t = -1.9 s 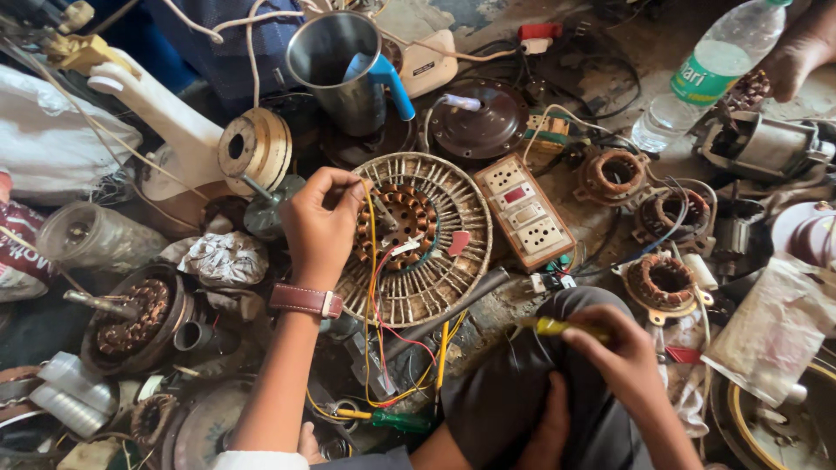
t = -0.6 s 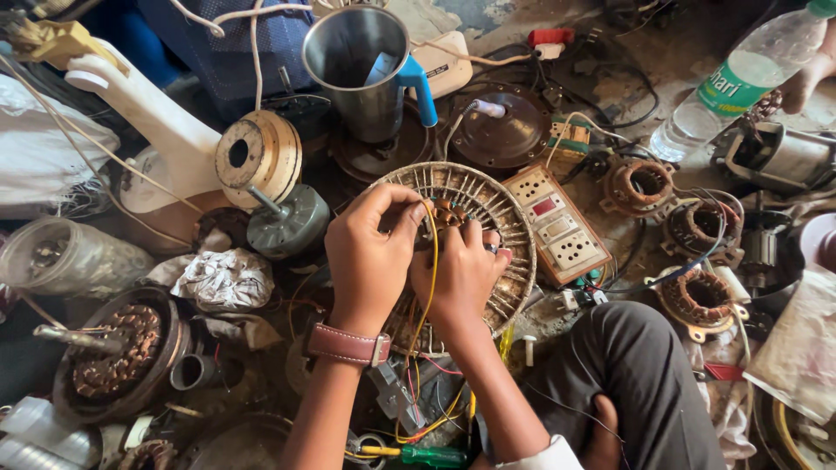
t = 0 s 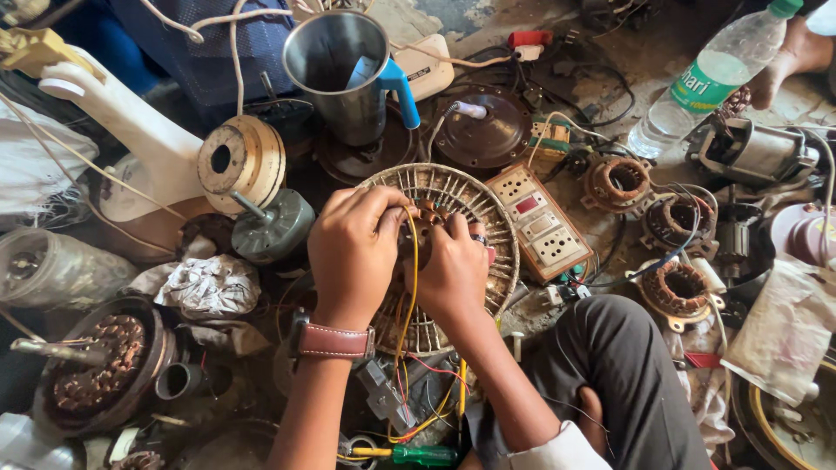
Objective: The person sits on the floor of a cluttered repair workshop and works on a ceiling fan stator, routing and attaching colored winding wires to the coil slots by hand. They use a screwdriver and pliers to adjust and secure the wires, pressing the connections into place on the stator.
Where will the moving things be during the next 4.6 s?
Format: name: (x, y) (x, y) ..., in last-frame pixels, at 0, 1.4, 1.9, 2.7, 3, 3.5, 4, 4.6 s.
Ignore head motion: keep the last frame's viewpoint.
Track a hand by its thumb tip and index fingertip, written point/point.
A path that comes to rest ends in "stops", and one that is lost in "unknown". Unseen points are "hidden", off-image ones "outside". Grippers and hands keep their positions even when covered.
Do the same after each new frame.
green-handled screwdriver: (410, 454) (410, 454) (410, 454) (410, 454) (410, 454) (410, 454) (409, 466) outside
long yellow wire: (414, 281) (421, 282) (407, 274) (401, 278) (392, 270) (366, 242) (362, 270) (349, 320)
thin red and yellow lead wires: (408, 359) hidden hidden hidden hidden hidden hidden (405, 322)
left hand: (401, 207)/(400, 202) (450, 313)/(406, 270) (435, 298)/(417, 269) (422, 233)/(409, 208) (401, 204)/(401, 188) (414, 188)/(414, 189) (396, 201)/(369, 170) (385, 407)/(345, 390)
right hand: (413, 260)/(432, 245) (421, 230)/(440, 218) (412, 239)/(429, 226) (410, 230)/(419, 231) (419, 235)/(419, 223) (434, 238)/(437, 238) (443, 244)/(446, 237) (437, 246)/(438, 233)

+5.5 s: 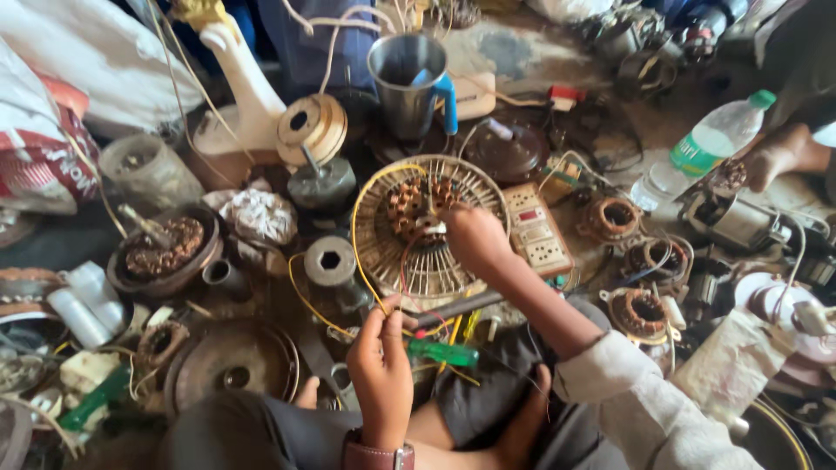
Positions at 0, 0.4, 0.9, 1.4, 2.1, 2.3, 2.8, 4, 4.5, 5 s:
green-handled screwdriver: (431, 351) (365, 337) stops
long yellow wire: (357, 235) (401, 180) hidden hidden (388, 238) stops
thin red and yellow lead wires: (405, 261) (407, 255) hidden hidden (405, 260) (405, 267) (422, 270) (446, 291) (429, 266) (440, 244)
left hand: (396, 313)/(402, 295) (392, 196)/(400, 163) (423, 168)/(428, 168) (430, 171)/(433, 171) (411, 274)/(407, 273) (416, 306)/(399, 292) (437, 276)/(435, 281) (452, 302)/(438, 274) (462, 284)/(467, 278) (465, 242)/(469, 256)
right hand: (448, 222)/(437, 215) (451, 234)/(433, 215) (454, 225)/(452, 221) (474, 241)/(464, 228) (506, 265)/(511, 257) (508, 268)/(509, 259) (517, 341)/(514, 331) (493, 312)/(488, 303) (613, 385)/(621, 370) (621, 366)/(625, 348)

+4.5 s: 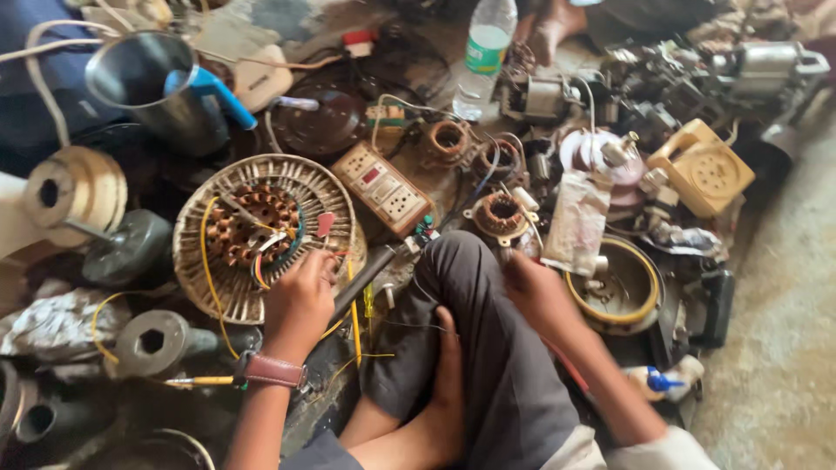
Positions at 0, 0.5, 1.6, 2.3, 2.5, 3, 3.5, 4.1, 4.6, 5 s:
red-handled pliers: hidden hidden hidden (595, 172) (580, 204) (536, 296) (488, 331) (416, 350) (434, 340) (428, 339)
thin red and yellow lead wires: (294, 268) (288, 243) (287, 220) (269, 277) (269, 277) (260, 265) (343, 267) (262, 265) (265, 285) (269, 283)
left hand: (331, 269)/(333, 260) (302, 231)/(317, 241) (286, 225)/(304, 219) (221, 399)/(200, 372) (308, 368)/(290, 348) (271, 301)/(276, 293) (331, 285)/(334, 266) (351, 306)/(340, 260) (330, 321)/(330, 318) (350, 304)/(349, 294)
right hand: (501, 282)/(501, 266) (502, 261)/(499, 244) (488, 268)/(458, 265) (572, 214)/(573, 173) (597, 220)/(598, 178) (533, 319)/(514, 273) (481, 357)/(465, 312) (407, 373)/(394, 343) (426, 354)/(413, 333) (420, 360)/(409, 328)

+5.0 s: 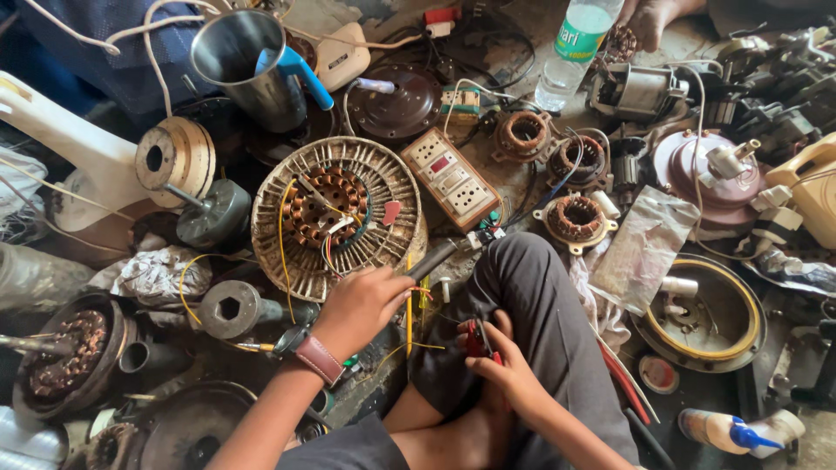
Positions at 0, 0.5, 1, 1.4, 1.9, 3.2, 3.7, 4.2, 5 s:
red-handled pliers: (481, 342) (444, 295) (444, 274) (447, 272) (446, 276) (453, 272) (454, 272) (458, 272) (464, 257)
thin red and yellow lead wires: (333, 268) (416, 244) (416, 239) (418, 242) (410, 243) (410, 239) (412, 242) (415, 246) (392, 234)
left hand: (407, 298)/(408, 288) (414, 250)/(422, 245) (414, 247)/(419, 241) (418, 251)/(424, 245) (414, 250)/(412, 247) (419, 242)/(419, 239) (420, 247)/(420, 245) (422, 254)/(418, 250) (393, 240)/(408, 230)
right hand: (470, 363)/(463, 328) (440, 314)/(449, 267) (435, 292)/(448, 247) (435, 294)/(452, 248) (446, 293)/(457, 246) (443, 299)/(444, 267) (448, 296)/(455, 256) (457, 296)/(458, 255) (450, 283)/(452, 258)

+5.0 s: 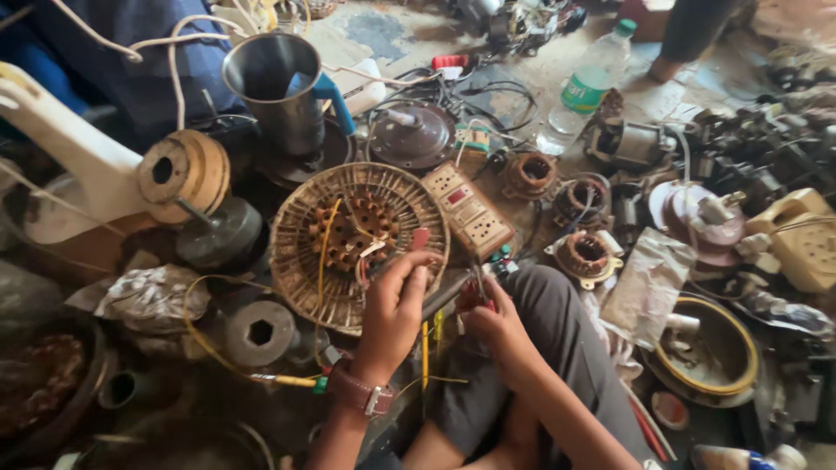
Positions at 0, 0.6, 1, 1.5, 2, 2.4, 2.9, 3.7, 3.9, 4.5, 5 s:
red-handled pliers: (481, 290) (472, 290) (467, 296) (468, 295) (457, 301) (455, 330) (482, 278) (482, 252) (468, 279) (455, 295) (452, 291)
thin red and yellow lead wires: (425, 262) (429, 268) (429, 271) (430, 270) (418, 271) (405, 274) (421, 277) (433, 268) (419, 258) (429, 257) (418, 258)
left hand: (424, 268)/(438, 259) (428, 275)/(433, 258) (434, 275)/(433, 259) (435, 276)/(433, 270) (433, 279)/(430, 285) (425, 276)/(421, 281) (408, 261)/(414, 259) (435, 274)/(435, 265) (427, 265)/(428, 260) (431, 265)/(435, 264) (426, 268)/(427, 267)
right hand: (467, 315)/(468, 290) (474, 313)/(473, 259) (467, 318)/(470, 273) (471, 317)/(478, 285) (454, 327)/(464, 304) (443, 299)/(443, 296) (449, 291)/(461, 269) (449, 266)/(461, 246) (454, 295)/(458, 255) (452, 317)/(458, 279) (452, 314)/(460, 289)

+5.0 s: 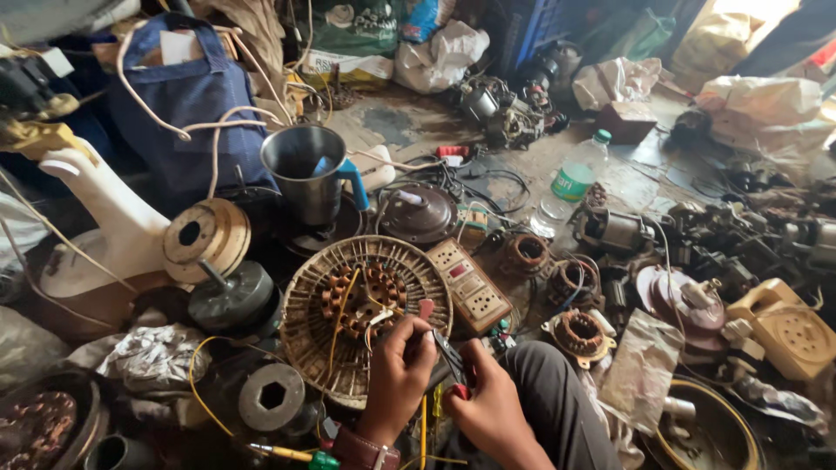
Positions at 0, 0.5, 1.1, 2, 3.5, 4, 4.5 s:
red-handled pliers: (453, 366) (436, 364) (468, 380) (560, 393) (455, 366) (455, 371) (445, 374)
thin red and yellow lead wires: (423, 330) (405, 324) (376, 329) (363, 378) (422, 336) (425, 340) (412, 338)
left hand: (430, 341)/(430, 340) (416, 333)/(415, 337) (391, 330)/(402, 337) (401, 421)/(400, 410) (430, 343)/(432, 337) (434, 343)/(435, 344) (425, 347)/(423, 361)
right hand: (452, 390)/(461, 364) (428, 386)/(433, 369) (465, 366)/(468, 362) (547, 400)/(545, 375) (457, 392)/(461, 355) (459, 391)/(464, 363) (450, 397)/(454, 370)

